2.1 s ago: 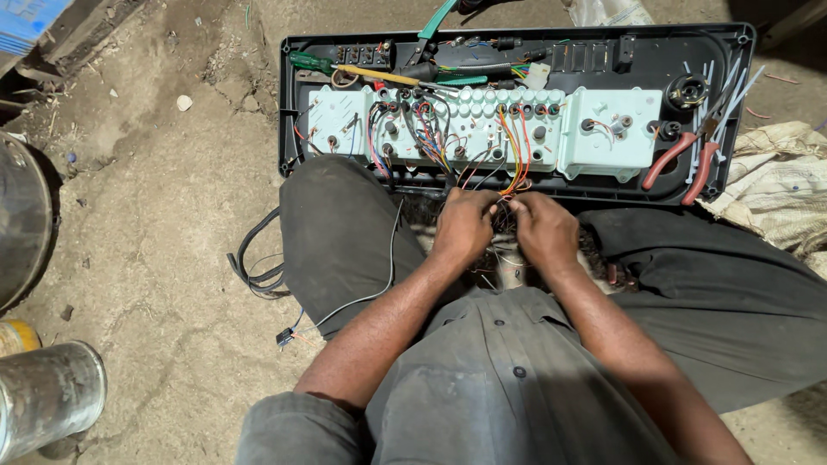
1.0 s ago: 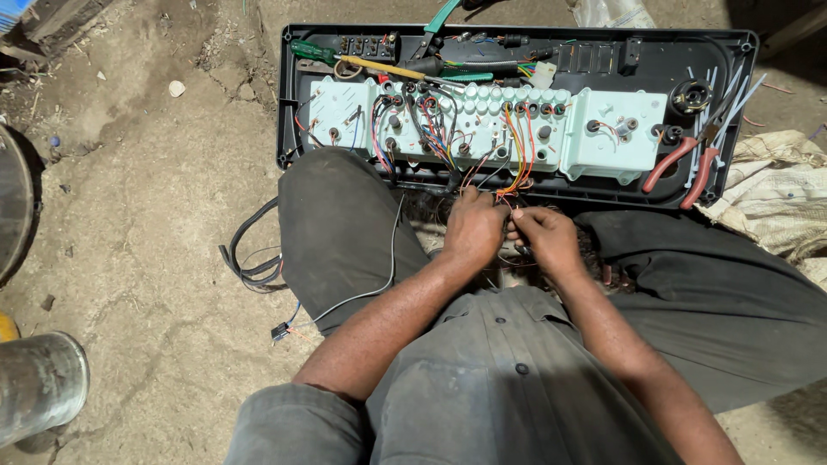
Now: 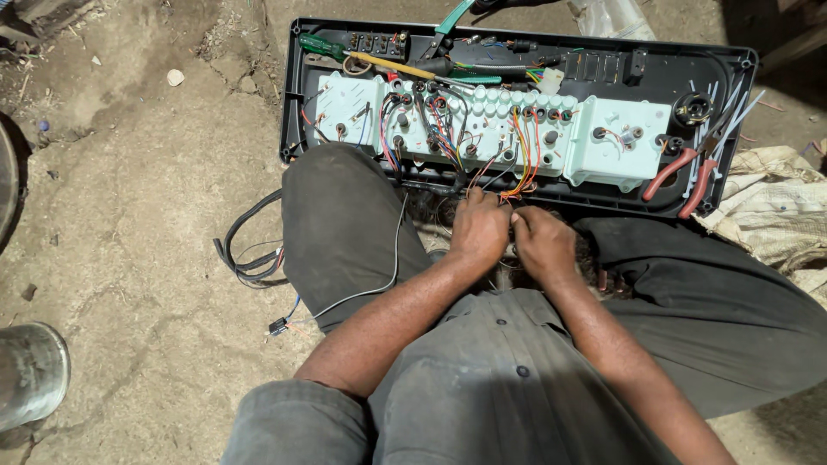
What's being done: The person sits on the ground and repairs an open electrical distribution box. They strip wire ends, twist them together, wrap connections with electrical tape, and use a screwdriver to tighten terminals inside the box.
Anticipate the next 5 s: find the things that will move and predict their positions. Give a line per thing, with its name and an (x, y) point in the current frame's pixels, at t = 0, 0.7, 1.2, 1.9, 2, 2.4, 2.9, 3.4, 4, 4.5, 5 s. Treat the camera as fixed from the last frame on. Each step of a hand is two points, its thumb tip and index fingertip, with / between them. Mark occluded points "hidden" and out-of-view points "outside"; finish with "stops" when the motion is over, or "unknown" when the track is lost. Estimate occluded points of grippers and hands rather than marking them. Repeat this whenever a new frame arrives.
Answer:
bundle of red, orange and yellow wires: (512, 194) (514, 194) (512, 193) (512, 195) (512, 195) (509, 194) (510, 192) (512, 192) (521, 194) (528, 180) (513, 183)
left hand: (505, 220)/(507, 215) (500, 223)/(511, 208) (498, 222)/(511, 205) (495, 222)/(510, 205) (494, 221)/(510, 206) (497, 220)/(509, 205) (498, 220)/(508, 205) (502, 219)/(510, 204) (501, 214)/(505, 197) (510, 199)/(527, 174) (441, 93)/(446, 68)
right hand: (519, 216)/(519, 214) (520, 217)/(522, 213) (522, 220)/(523, 218) (522, 217)/(521, 221) (521, 213)/(516, 220) (515, 222)/(518, 219) (514, 220)/(516, 217) (516, 225)/(520, 216) (525, 208)/(511, 206) (521, 193)/(516, 187) (511, 188)/(505, 184)

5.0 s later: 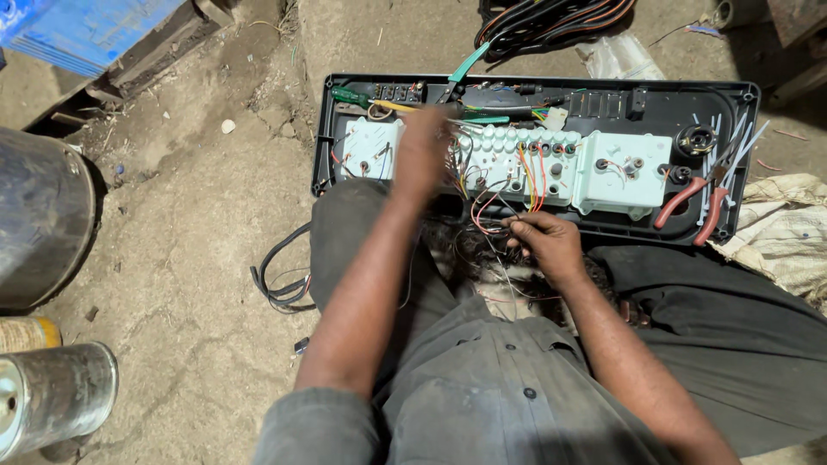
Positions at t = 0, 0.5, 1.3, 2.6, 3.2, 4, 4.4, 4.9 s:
black electrical tape roll: (380, 111) (413, 151) (503, 259) hidden hidden (532, 241) (528, 239) (518, 241)
left hand: (445, 138)/(448, 117) (392, 115)/(370, 108) (490, 282)/(483, 271) outside (499, 459)/(509, 354) (543, 246)/(546, 237) (536, 249)/(539, 245) (532, 247)/(532, 242)
right hand: (515, 224)/(509, 220) (516, 236)/(511, 217) (528, 236)/(525, 215) (534, 274)/(509, 254) (562, 252)/(552, 235) (538, 229)/(548, 220) (538, 222)/(552, 219) (535, 242)/(535, 230)

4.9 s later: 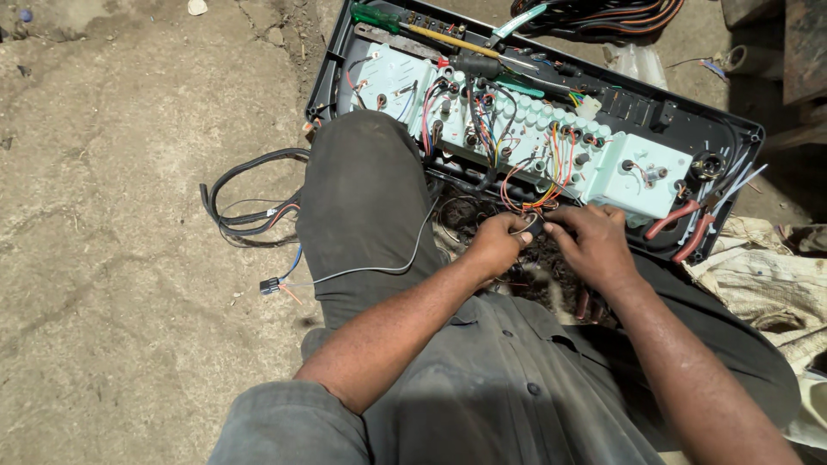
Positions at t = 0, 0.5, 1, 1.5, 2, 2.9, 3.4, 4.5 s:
black electrical tape roll: (527, 225) (527, 221) (530, 222) (542, 210) (543, 218) (545, 232) (558, 210) (550, 224)
bundle of red, orange and yellow wires: (535, 205) (537, 204) (539, 205) (553, 198) (538, 212) stops
left hand: (530, 236)/(529, 231) (529, 236)/(527, 226) (530, 237)/(527, 228) (537, 218)/(545, 212) (539, 217)/(548, 221) (542, 205)/(539, 223) (537, 208)/(547, 224) (537, 212)/(545, 217)
right hand: (549, 228)/(549, 218) (548, 216)/(555, 212) (558, 228)/(554, 221) (560, 232)/(563, 223) (553, 236)/(556, 227) (554, 237)/(549, 222) (573, 233)/(573, 225) (576, 236)/(573, 229)

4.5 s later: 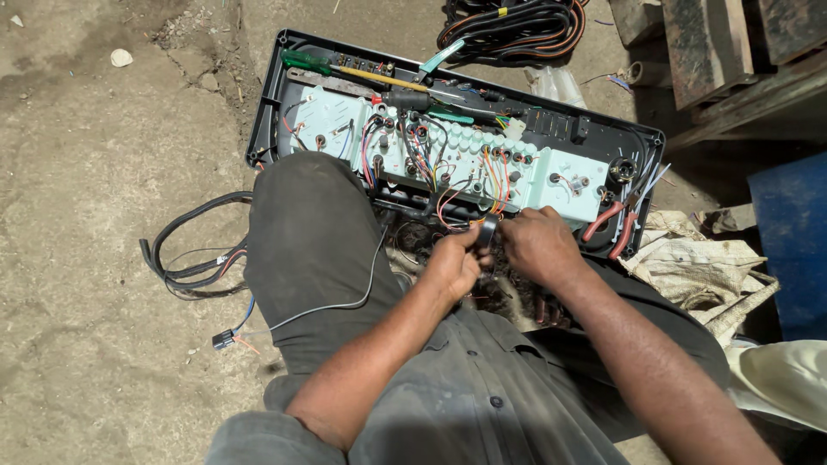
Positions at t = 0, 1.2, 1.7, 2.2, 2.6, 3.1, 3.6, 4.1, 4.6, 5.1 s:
black electrical tape roll: (487, 232) (501, 236) (500, 221) (496, 217) (496, 240) (507, 216) (495, 226) (483, 253) (495, 216) (492, 233)
right hand: (511, 241)/(508, 235) (509, 235)/(499, 216) (504, 225)/(505, 196) (503, 234)/(498, 204) (504, 241)/(496, 217) (512, 222)/(513, 201) (503, 244)/(491, 215) (504, 260)/(486, 238) (507, 222)/(513, 195) (504, 245)/(496, 221)

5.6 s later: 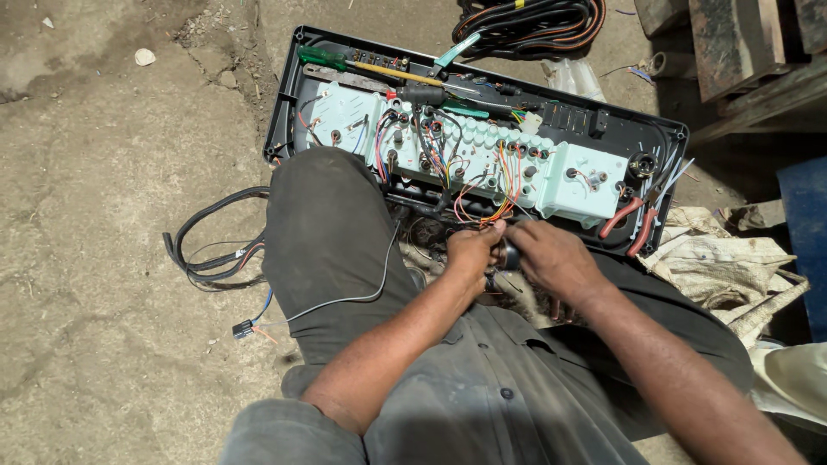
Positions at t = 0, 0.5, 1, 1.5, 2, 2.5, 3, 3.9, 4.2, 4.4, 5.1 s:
black electrical tape roll: (509, 254) (515, 270) (521, 286) (527, 302) (606, 228) (596, 179) (593, 188) stops
bundle of red, orange and yellow wires: (492, 221) (492, 218) (489, 224) (487, 224) (522, 206) (509, 219) (497, 222) (485, 215) (483, 215) (483, 221) (475, 218)
left hand: (503, 221)/(506, 227) (498, 229)/(499, 225) (498, 256)/(508, 239) (519, 290)/(529, 280) (530, 229)/(524, 195) (435, 215)/(425, 193) (464, 214)/(459, 215) (475, 188)/(468, 178) (477, 188)/(470, 182) (478, 206)/(473, 202) (476, 226)/(475, 218)
right hand: (520, 250)/(513, 229) (515, 246)/(508, 210) (491, 239)/(502, 234) (500, 218)/(501, 213) (597, 236)/(610, 224) (590, 203)/(623, 176) (520, 226)/(511, 210) (487, 235)/(489, 211) (478, 234)/(480, 215) (473, 245)/(477, 230) (479, 191)/(468, 202)

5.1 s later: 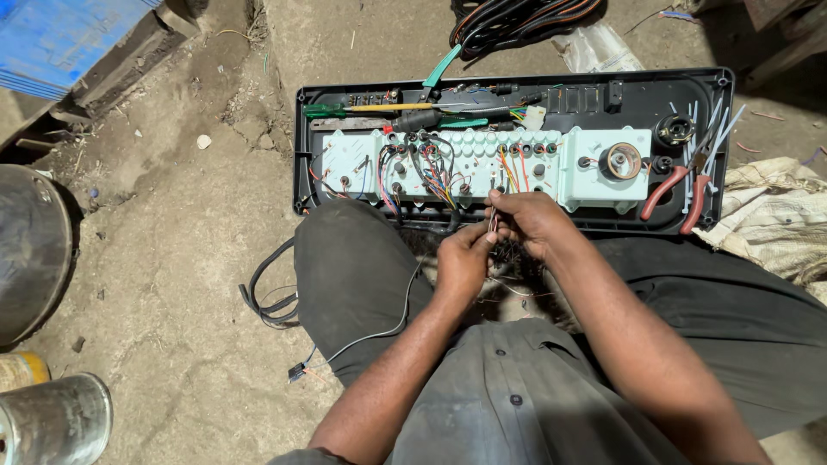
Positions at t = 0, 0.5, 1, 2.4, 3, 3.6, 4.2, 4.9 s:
bundle of red, orange and yellow wires: (494, 222) (489, 225) (490, 222) (503, 230) (511, 214) (512, 224) (512, 225) (516, 211)
left hand: (493, 232)/(493, 223) (475, 196)/(476, 190) (477, 195)/(480, 188) (494, 211)/(516, 183) (494, 197)/(505, 192) (491, 176)/(494, 168) (501, 236)/(502, 225) (515, 198)/(515, 208)
right hand: (495, 192)/(488, 205) (498, 240)/(487, 224) (500, 239)/(491, 223) (521, 196)/(509, 196) (507, 231)/(502, 219) (526, 218)/(518, 219) (531, 210)/(528, 205) (524, 213)/(512, 214)

